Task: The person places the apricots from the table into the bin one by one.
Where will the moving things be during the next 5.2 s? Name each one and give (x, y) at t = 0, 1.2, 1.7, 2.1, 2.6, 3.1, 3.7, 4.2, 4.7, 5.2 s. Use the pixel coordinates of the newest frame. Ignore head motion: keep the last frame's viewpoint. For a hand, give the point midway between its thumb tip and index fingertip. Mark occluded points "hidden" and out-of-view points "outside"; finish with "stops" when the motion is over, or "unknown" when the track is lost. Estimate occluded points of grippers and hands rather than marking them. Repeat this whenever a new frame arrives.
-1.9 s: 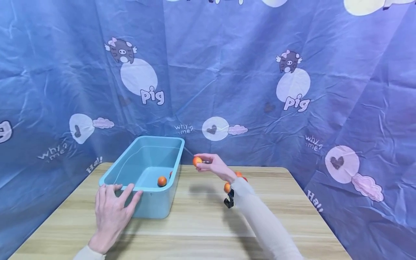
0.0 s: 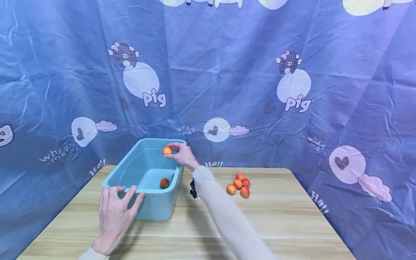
orange-red apricot: (167, 151) (159, 170) stops
right hand: (167, 151) (175, 146) (177, 148) (183, 152) (195, 165) (205, 169) (218, 178) (235, 176) (245, 183) (248, 192)

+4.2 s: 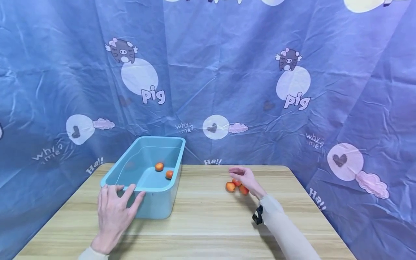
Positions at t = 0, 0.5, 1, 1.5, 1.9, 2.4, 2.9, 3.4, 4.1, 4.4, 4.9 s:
orange-red apricot: (244, 190) (244, 190) (244, 190) (245, 191) (244, 190) (238, 186) (227, 182) (218, 175) (203, 163) (195, 160) (184, 154)
right hand: (233, 174) (244, 181) (247, 190) (248, 194) (247, 193) (242, 188) (231, 185) (220, 178) (206, 165) (197, 162) (185, 155)

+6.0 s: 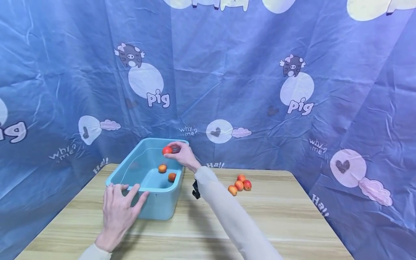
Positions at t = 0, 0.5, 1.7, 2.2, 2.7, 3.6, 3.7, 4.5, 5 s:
orange-red apricot: (167, 151) (165, 153) (154, 174) stops
right hand: (167, 152) (165, 154) (167, 152) (170, 153) (183, 156) (207, 169) (209, 169) (228, 176) (242, 175)

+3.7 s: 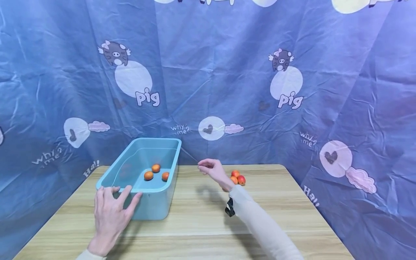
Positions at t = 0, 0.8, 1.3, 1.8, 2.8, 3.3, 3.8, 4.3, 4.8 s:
red-orange apricot: (241, 180) (241, 180) (241, 180) (241, 180) (243, 181) (244, 181) (242, 175) (238, 170) (229, 168)
right hand: (201, 167) (221, 173) (235, 171) (244, 176) (244, 184) (245, 183) (245, 177) (242, 171) (232, 169)

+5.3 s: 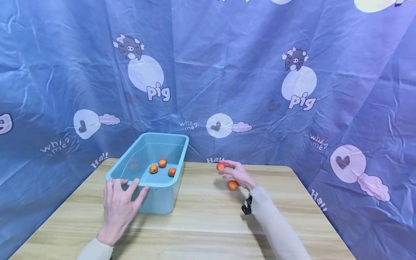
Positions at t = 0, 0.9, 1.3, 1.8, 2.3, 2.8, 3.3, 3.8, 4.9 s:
red-orange apricot: (221, 167) (199, 158) (190, 154) (186, 148) (174, 144) (166, 142) (164, 146) (163, 154) (161, 172)
right hand: (224, 168) (202, 159) (193, 154) (188, 148) (176, 143) (167, 143) (164, 148) (166, 144) (172, 145)

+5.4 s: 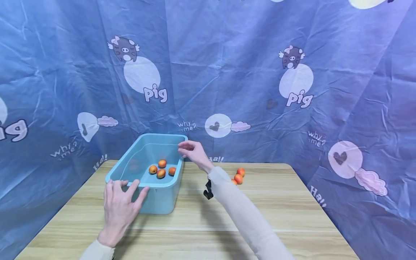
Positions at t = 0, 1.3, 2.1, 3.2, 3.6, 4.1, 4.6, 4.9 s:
orange-red apricot: (233, 183) (233, 183) (233, 183) (229, 188) (224, 187) (214, 182) (210, 177) (205, 174)
right hand: (181, 149) (209, 166) (235, 180) (232, 190) (227, 188) (218, 184) (213, 178) (209, 175)

